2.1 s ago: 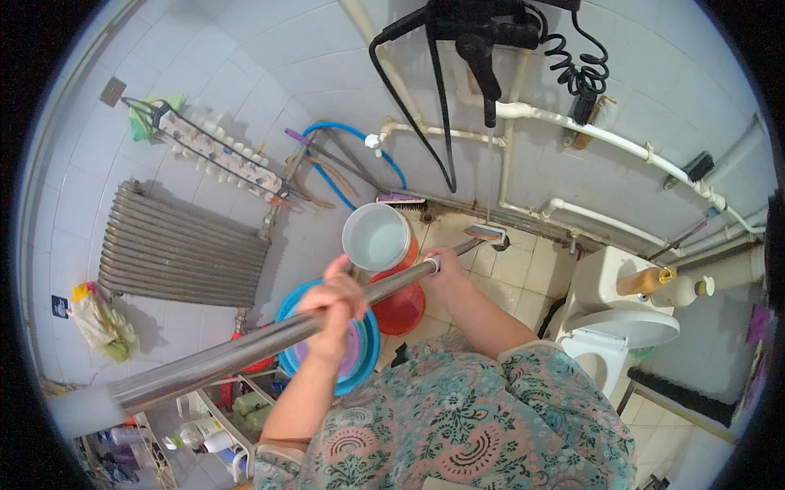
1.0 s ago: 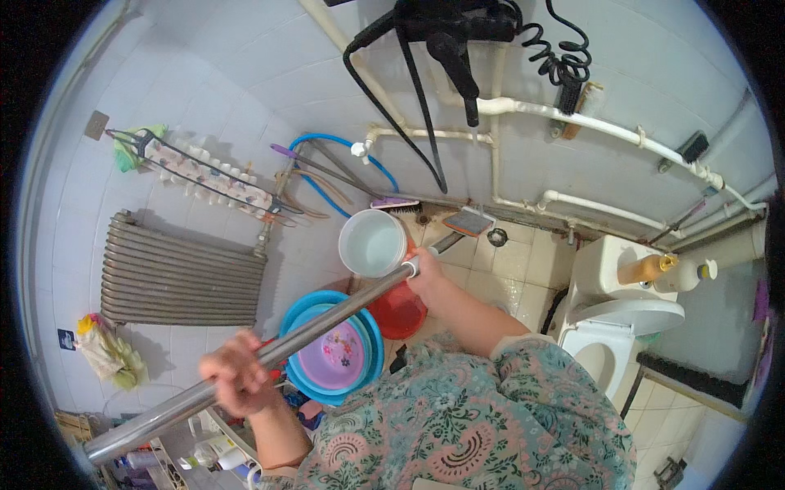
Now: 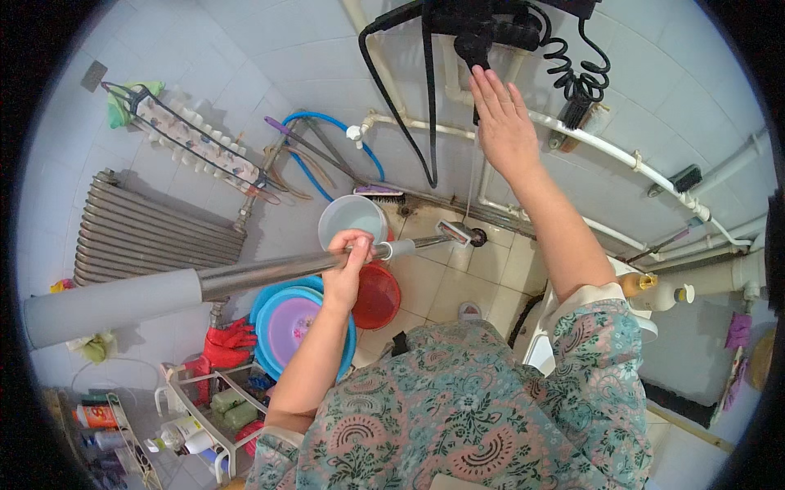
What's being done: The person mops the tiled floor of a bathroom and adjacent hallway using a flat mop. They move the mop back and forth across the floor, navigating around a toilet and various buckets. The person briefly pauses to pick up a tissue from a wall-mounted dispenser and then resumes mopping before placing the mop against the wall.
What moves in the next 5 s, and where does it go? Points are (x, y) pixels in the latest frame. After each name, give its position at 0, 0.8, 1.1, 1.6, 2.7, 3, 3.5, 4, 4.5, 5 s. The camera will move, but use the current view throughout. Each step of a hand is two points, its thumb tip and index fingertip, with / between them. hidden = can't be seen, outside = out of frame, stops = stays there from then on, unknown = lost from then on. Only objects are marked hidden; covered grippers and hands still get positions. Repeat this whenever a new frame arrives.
flat mop with metal pole: (353, 256) (326, 317) (318, 354) (359, 404) (405, 435) (403, 423) (405, 415) (397, 415) (400, 429) (397, 417)
left hand: (363, 240)/(367, 237) (285, 345)/(291, 351) (179, 423)/(197, 426) unknown
right hand: (492, 119)/(475, 80) (383, 266)/(380, 270) (401, 290)/(400, 296) (444, 307)/(445, 312) (430, 330)/(433, 333) (413, 364)/(417, 367) (416, 354)/(419, 359) (406, 371)/(407, 378) (447, 317)/(449, 320) (415, 362)/(418, 368)

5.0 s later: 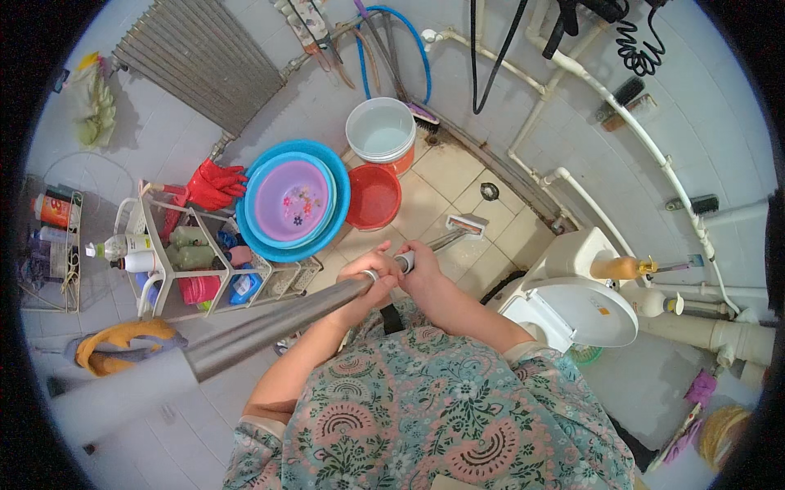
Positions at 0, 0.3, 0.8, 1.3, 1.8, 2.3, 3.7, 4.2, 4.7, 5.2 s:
flat mop with metal pole: (370, 278) (382, 256) (367, 272) (369, 280) (366, 277) (374, 269) (388, 259) (381, 239) (344, 123) (360, 122)
left hand: (397, 278)/(385, 278) (293, 306)/(287, 296) (370, 286)/(355, 284) (104, 426)/(113, 415) (397, 279)/(384, 281) (192, 390)/(185, 377) (156, 325)/(158, 319) (222, 314)/(225, 292) (391, 123)/(376, 133) (308, 19)/(307, 30)
right hand: (407, 239)/(407, 246) (445, 222)/(445, 228) (412, 235)/(413, 240) (436, 231)/(436, 234) (407, 235)/(406, 241) (430, 224)/(432, 230) (441, 233)/(441, 236) (443, 215)/(437, 212) (519, 111)/(529, 87) (468, 215)/(461, 222)

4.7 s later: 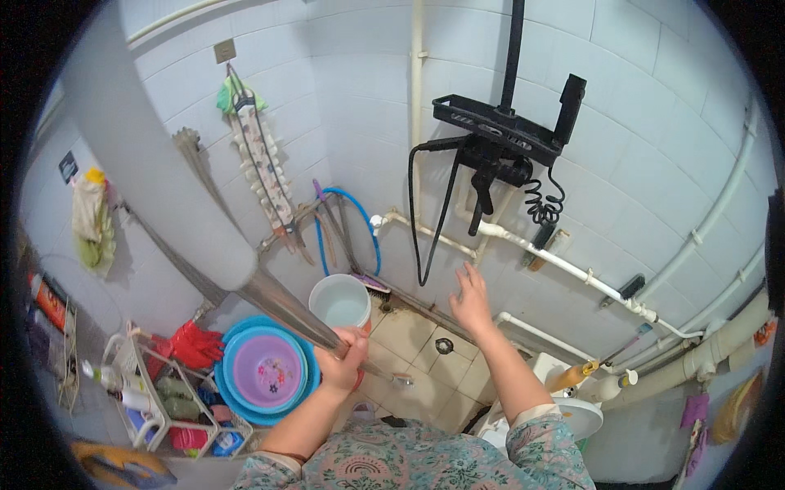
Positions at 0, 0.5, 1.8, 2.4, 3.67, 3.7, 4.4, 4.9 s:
flat mop with metal pole: (329, 339) (329, 312) (341, 278) (396, 322) (544, 411) (546, 404) (571, 215) (580, 158)
left hand: (361, 339)/(352, 346) (298, 256)/(295, 261) (188, 143)/(187, 150) (319, 140)/(315, 145) (407, 398)/(410, 377) (408, 397)/(411, 377) (461, 349)/(459, 341) (490, 340)/(488, 329)
right hand: (453, 294)/(460, 272) (426, 379)/(421, 385) (408, 337)/(399, 337) (443, 409)/(434, 408) (622, 401)/(640, 403) (619, 393)/(639, 394) (518, 229)/(554, 216) (560, 154)/(583, 145)

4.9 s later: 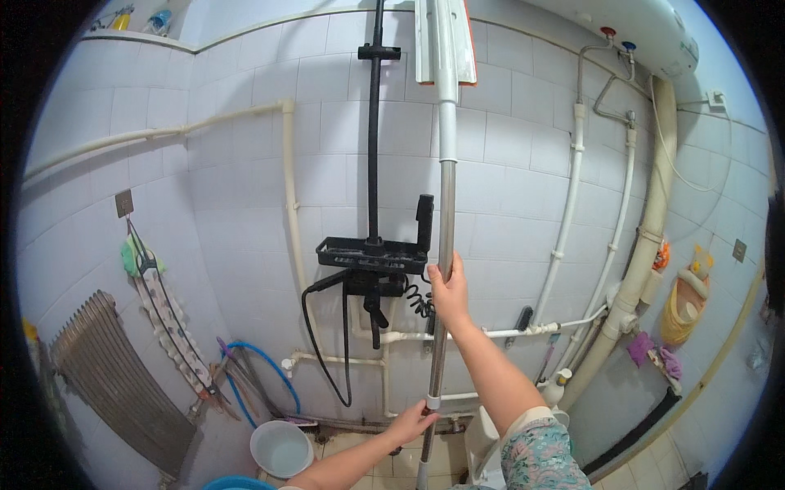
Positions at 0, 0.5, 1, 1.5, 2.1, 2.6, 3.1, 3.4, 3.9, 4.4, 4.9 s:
flat mop with metal pole: (445, 260) (442, 259) (453, 250) (456, 250) (435, 241) (431, 241) (434, 251) (437, 251) (432, 324) stops
left hand: (437, 414)/(430, 409) (441, 389)/(433, 386) (443, 380)/(436, 374) (433, 380)/(423, 367) (409, 400)/(400, 392) (406, 406)/(396, 399) (406, 410)/(400, 404) (407, 407)/(404, 403) (362, 286)/(364, 256) (365, 298)/(374, 273) (377, 465)/(371, 466)
right hand: (431, 266)/(445, 249) (434, 265)/(441, 258) (447, 261)/(455, 259) (448, 248)/(454, 253) (427, 252)/(434, 251) (425, 258)/(433, 254) (431, 278)/(437, 263) (437, 276)/(439, 265) (419, 292)/(420, 261) (429, 318)/(433, 292) (444, 468)/(444, 463)

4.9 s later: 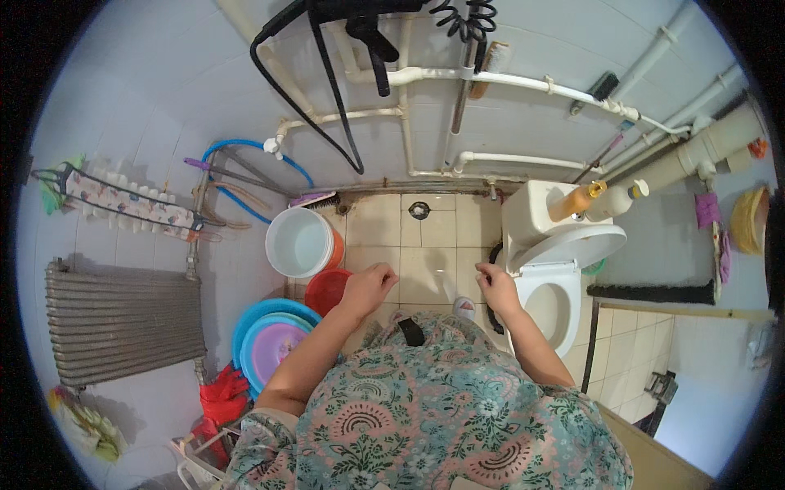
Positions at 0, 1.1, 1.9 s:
left hand: (396, 278)/(389, 278) (424, 319)/(419, 316) (517, 361)/(512, 361)
right hand: (480, 278)/(480, 267) (506, 349)/(508, 343) (567, 416)/(564, 416)

